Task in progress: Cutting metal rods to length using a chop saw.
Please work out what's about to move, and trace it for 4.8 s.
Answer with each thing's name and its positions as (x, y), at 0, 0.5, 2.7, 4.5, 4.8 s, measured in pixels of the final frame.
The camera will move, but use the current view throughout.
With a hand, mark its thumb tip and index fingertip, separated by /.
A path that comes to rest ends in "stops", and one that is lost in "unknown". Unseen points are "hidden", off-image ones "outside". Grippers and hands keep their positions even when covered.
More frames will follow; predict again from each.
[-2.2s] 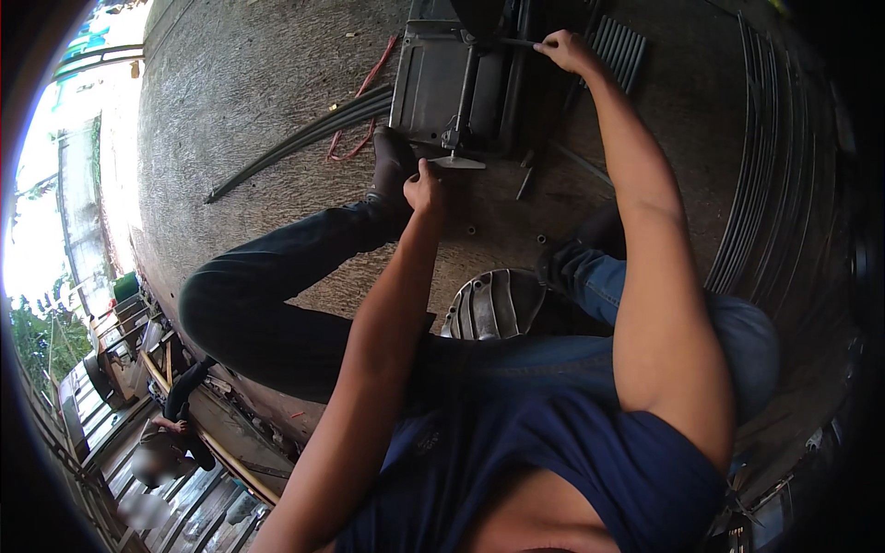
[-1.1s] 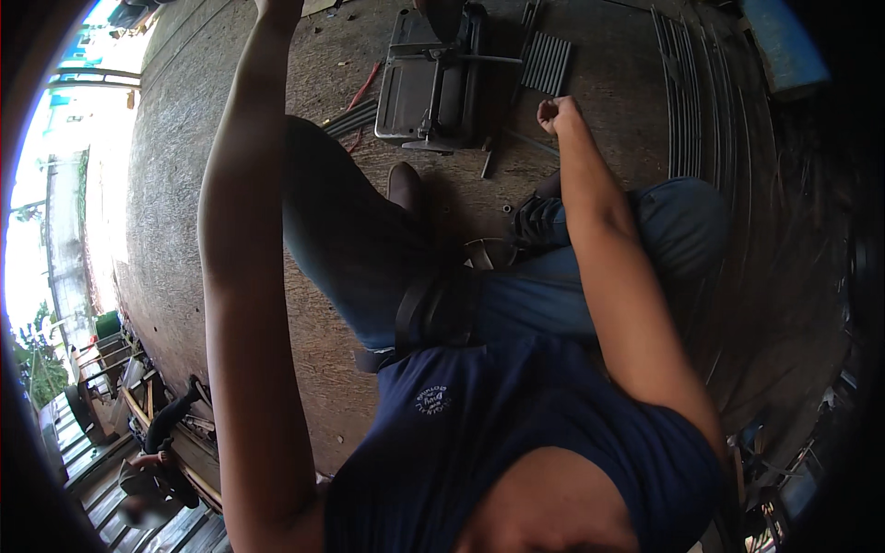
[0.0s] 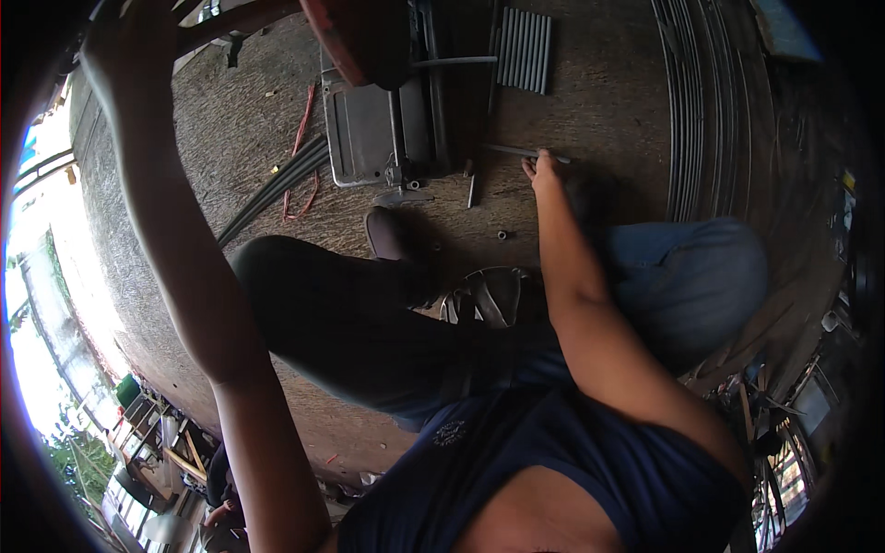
short grey metal rod: (526, 152) (509, 130) (473, 61) stops
right hand: (542, 149)/(538, 155) (533, 116)/(534, 118) (480, 49)/(479, 51) stops

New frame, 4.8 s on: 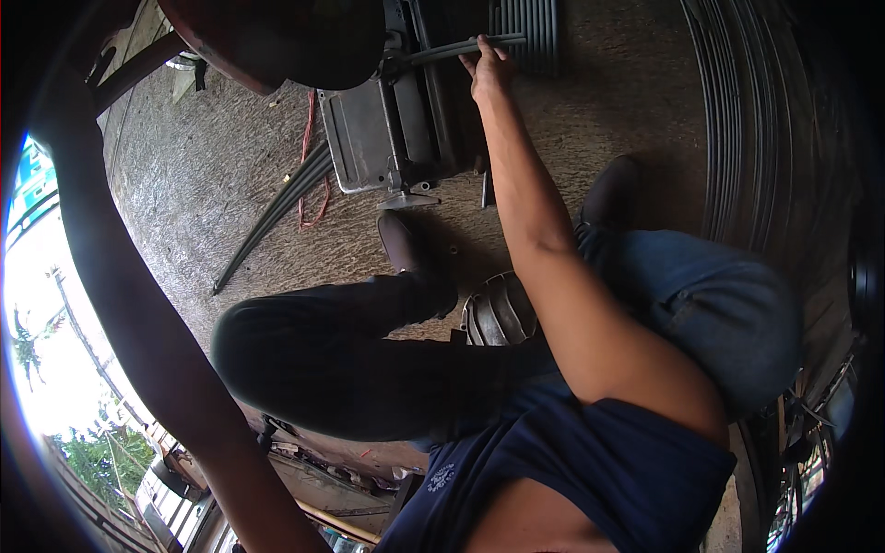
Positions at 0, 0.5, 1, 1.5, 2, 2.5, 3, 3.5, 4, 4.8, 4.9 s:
chop saw head with red guard and handle: hidden (263, 28) (250, 18) (230, 32) (222, 41) (219, 44) (216, 46) (226, 41) (231, 40) (274, 65) (291, 73)

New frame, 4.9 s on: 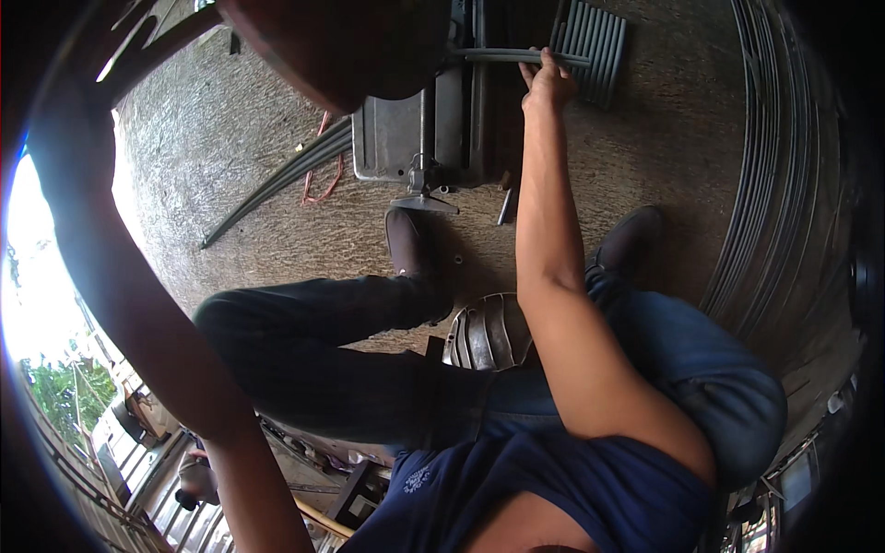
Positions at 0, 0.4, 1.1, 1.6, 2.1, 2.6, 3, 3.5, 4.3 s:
chop saw head with red guard and handle: (332, 41) (349, 87) (359, 96) (362, 97) (365, 95) (369, 93) (365, 81) (364, 79) (361, 75)
left hand: (81, 76)/(80, 66) (170, 143)/(160, 111) (244, 197)/(202, 170) (260, 205)/(215, 180) (268, 207)/(226, 181) (276, 207)/(223, 185) (278, 209)/(221, 188) unknown

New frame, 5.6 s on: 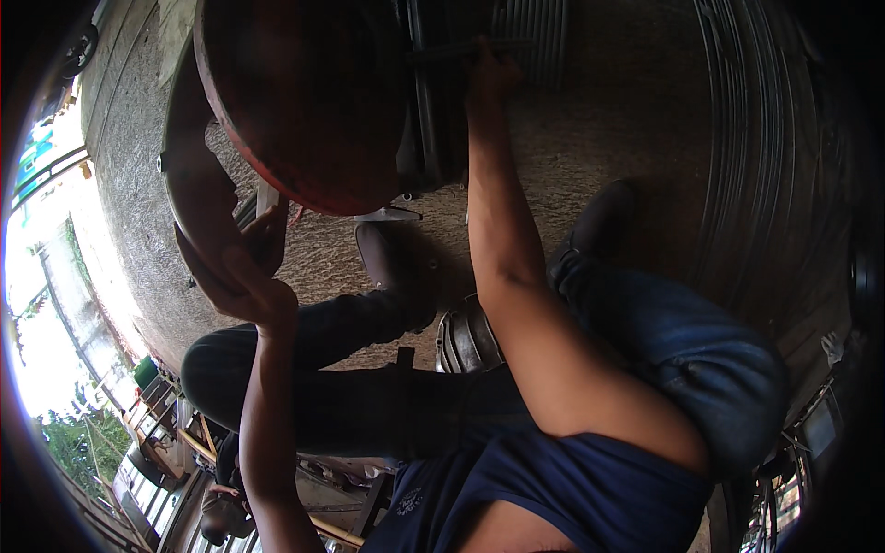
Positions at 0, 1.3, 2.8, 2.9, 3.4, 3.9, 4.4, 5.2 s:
chop saw head with red guard and handle: (295, 100) (304, 127) (306, 118) (306, 118) (306, 118) (306, 118) (295, 110) (299, 113)
left hand: (228, 250)/(178, 234) (202, 290)/(209, 241) (369, 202)/(392, 203) (374, 201)/(388, 205) (377, 210)/(389, 210) (348, 212)/(354, 217) (220, 185)/(191, 145) (235, 180)/(175, 148)

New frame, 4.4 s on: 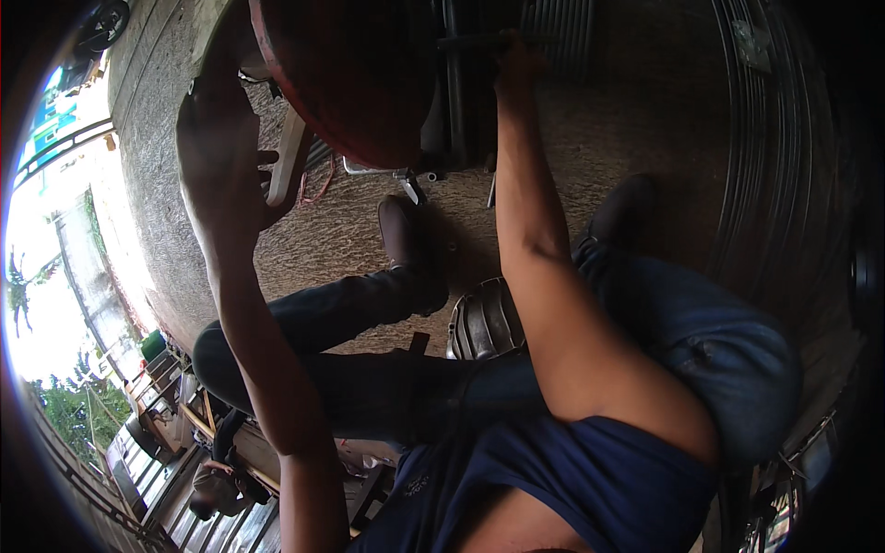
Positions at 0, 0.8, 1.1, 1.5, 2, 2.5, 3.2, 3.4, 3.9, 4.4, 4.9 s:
chop saw head with red guard and handle: (335, 75) (339, 76) (333, 78) (333, 80) (333, 82) (339, 86) stops
left hand: (256, 135)/(232, 95) (272, 128)/(218, 94) (255, 130)/(213, 86) (258, 128)/(211, 102) (257, 144)/(232, 97) (270, 131)/(214, 99) stops
right hand: (507, 32)/(510, 33) (508, 34)/(509, 37) (508, 34)/(511, 35) (516, 31)/(519, 34) (511, 35)/(515, 36) (511, 36)/(515, 41) (512, 36)/(517, 42) (514, 34)/(518, 39) (520, 37)/(518, 39) stops

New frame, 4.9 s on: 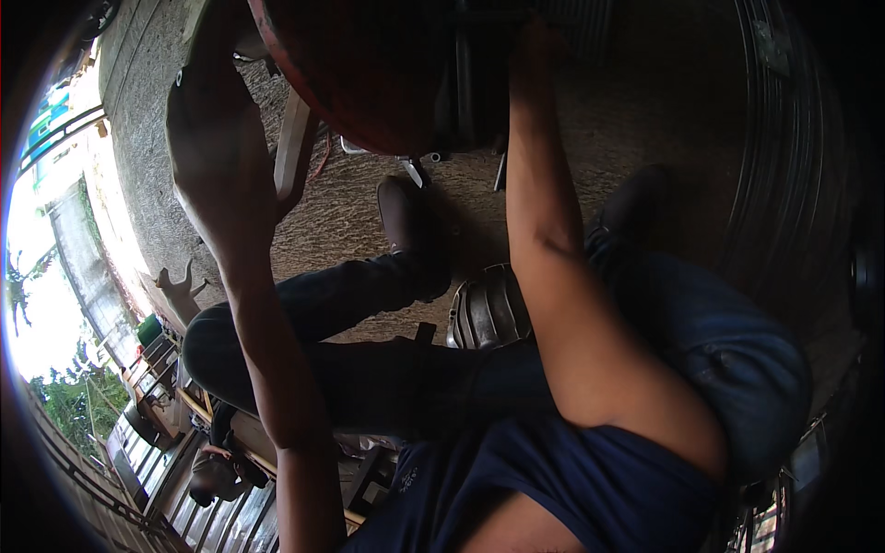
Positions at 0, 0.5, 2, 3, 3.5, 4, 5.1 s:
left hand: (255, 111)/(191, 80) (254, 101)/(185, 81) (432, 164)/(428, 167) (428, 165)/(429, 170) (432, 168)/(430, 175) (429, 169)/(403, 161) (441, 169)/(405, 159)
right hand: (540, 13)/(535, 12) (524, 15)/(528, 21) (523, 9)/(528, 11) stops

